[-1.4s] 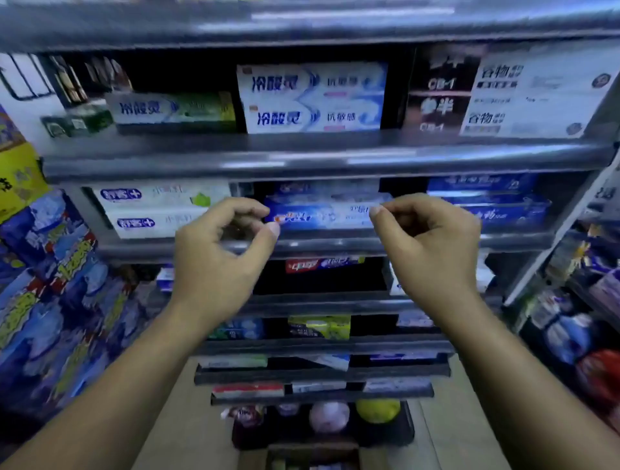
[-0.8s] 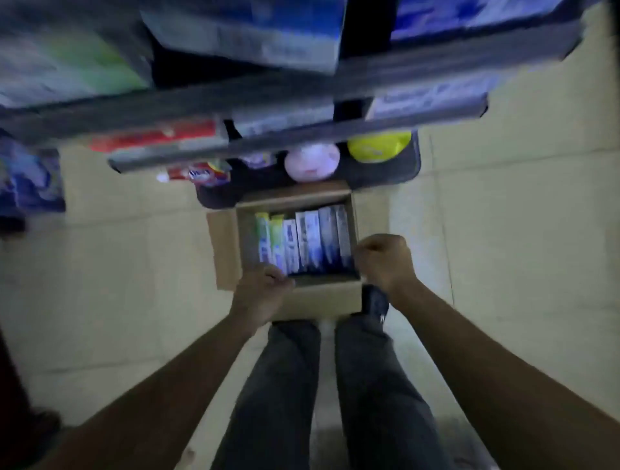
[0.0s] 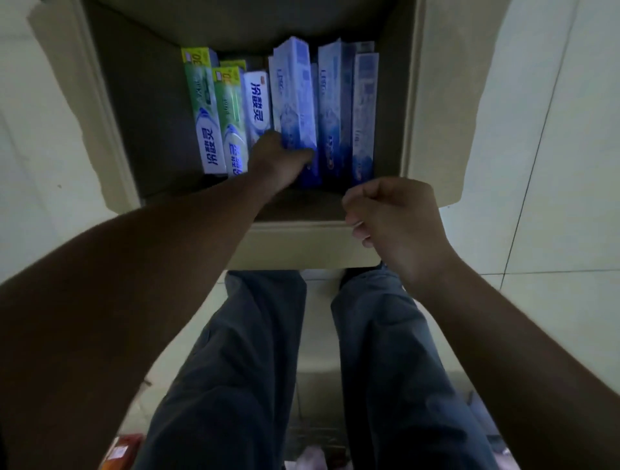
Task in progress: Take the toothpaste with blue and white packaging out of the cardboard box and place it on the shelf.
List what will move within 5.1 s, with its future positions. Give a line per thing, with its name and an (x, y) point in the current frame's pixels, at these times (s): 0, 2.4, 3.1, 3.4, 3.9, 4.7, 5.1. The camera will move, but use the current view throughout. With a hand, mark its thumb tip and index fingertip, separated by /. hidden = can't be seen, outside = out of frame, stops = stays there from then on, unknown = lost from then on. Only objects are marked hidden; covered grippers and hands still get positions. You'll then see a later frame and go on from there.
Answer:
blue Crest toothpaste box: (298, 110) (465, 168) hidden hidden hidden hidden hidden
blue Crest toothpaste box: (334, 111) (329, 93) hidden hidden hidden hidden hidden
left hand: (312, 155)/(295, 152) (333, 135)/(308, 139) unknown
right hand: (350, 199)/(343, 209) (526, 171)/(519, 176) unknown

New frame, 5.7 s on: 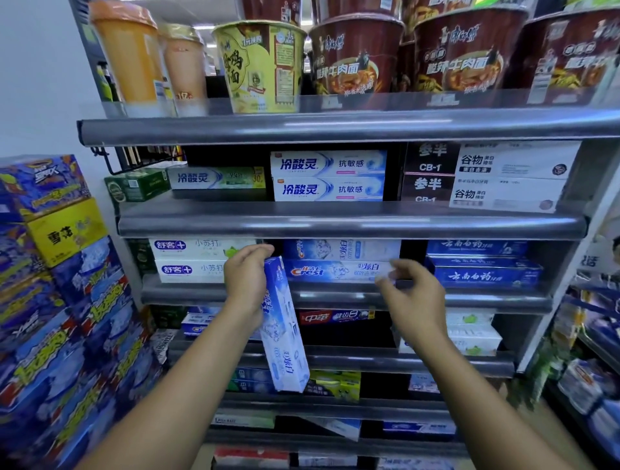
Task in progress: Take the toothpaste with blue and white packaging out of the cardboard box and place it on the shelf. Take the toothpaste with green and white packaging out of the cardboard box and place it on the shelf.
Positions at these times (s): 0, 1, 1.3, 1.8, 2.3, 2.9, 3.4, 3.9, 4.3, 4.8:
blue Crest toothpaste box: (283, 325) (345, 274) (342, 269) (339, 273) stops
left hand: (266, 252)/(274, 247) (296, 271)/(287, 257) (291, 266)/(282, 253) (289, 271)/(282, 262) (285, 385)/(283, 375) outside unknown
right hand: (377, 275)/(384, 264) (389, 277)/(397, 267) (386, 269)/(399, 259) (384, 272)/(390, 271) (389, 350)/(393, 344) outside outside outside outside outside

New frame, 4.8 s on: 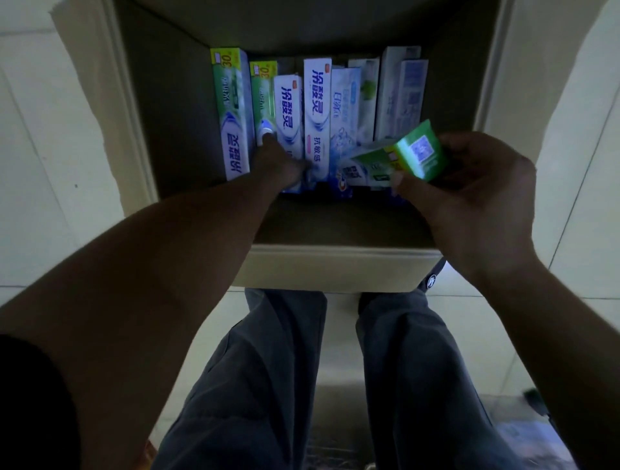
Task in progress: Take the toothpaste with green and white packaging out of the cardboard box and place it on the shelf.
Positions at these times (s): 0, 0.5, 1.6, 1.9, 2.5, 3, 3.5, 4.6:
green and white toothpaste box: (392, 161) (367, 153) hidden hidden hidden hidden hidden hidden
white and blue toothpaste box: (289, 128) (226, 156) hidden hidden hidden hidden hidden hidden
left hand: (315, 162)/(282, 143) (244, 168)/(234, 171) unknown
right hand: (394, 172)/(420, 140) (462, 179)/(470, 158) unknown

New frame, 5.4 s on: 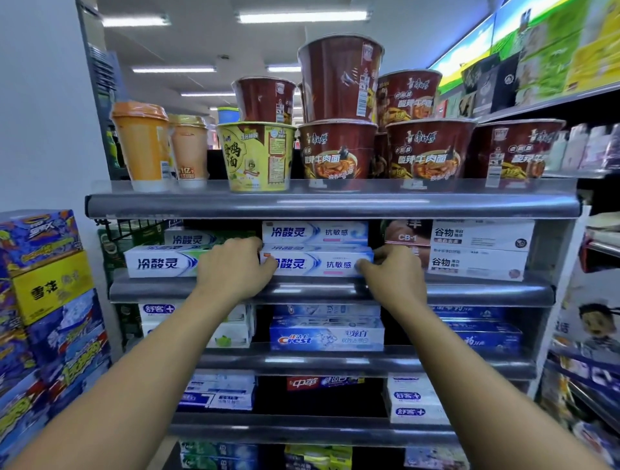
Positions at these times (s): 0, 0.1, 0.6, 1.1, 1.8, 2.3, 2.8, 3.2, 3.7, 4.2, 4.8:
left hand: (271, 252)/(259, 246) (272, 252)/(258, 241) (284, 457)/(284, 428) outside outside outside unknown
right hand: (362, 261)/(371, 271) (362, 260)/(371, 270) (374, 408)/(374, 414) outside outside outside outside outside outside outside outside

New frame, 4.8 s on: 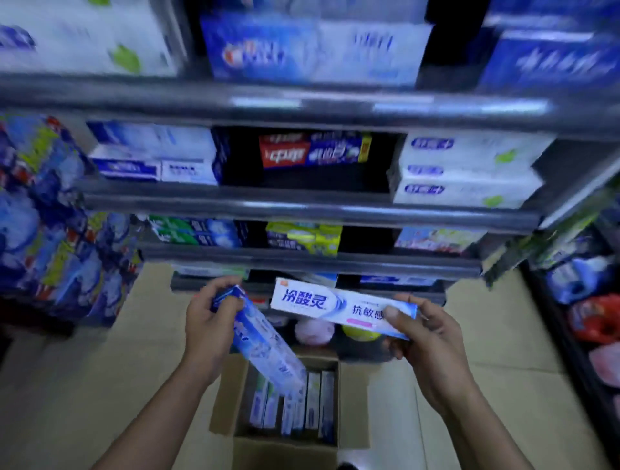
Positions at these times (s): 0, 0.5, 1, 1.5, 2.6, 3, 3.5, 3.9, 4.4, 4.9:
white and blue toothpaste box: (344, 307) (381, 193) outside outside outside stops
blue Crest toothpaste box: (262, 341) (213, 294) (153, 154) outside outside outside outside (304, 18) (313, 11) (315, 5)
left hand: (237, 300)/(242, 281) (262, 182)/(257, 159) outside outside outside outside outside (197, 5)/outside (215, 24)/(206, 11) (193, 46)/outside
right hand: (385, 318)/(388, 304) (490, 179)/(513, 150) outside outside outside outside outside (403, 48)/(428, 19) (402, 32)/(423, 31) (419, 46)/(445, 29)

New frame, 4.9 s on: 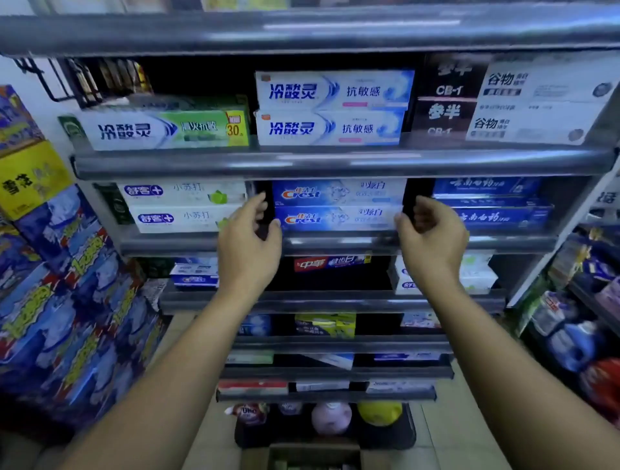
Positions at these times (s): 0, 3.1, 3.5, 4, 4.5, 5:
white and blue toothpaste box: hidden outside outside (343, 381) (333, 299) (362, 206)
white and blue toothpaste box: hidden outside outside (272, 411) (228, 358) (264, 287)
left hand: (273, 219)/(262, 195) outside outside/(312, 464) (274, 385)/(281, 368) (271, 294)/(267, 294) (279, 213)/(278, 193)
right hand: (400, 213)/(413, 202) outside outside (369, 388)/(382, 375) (380, 291)/(411, 275) (421, 203)/(446, 194)

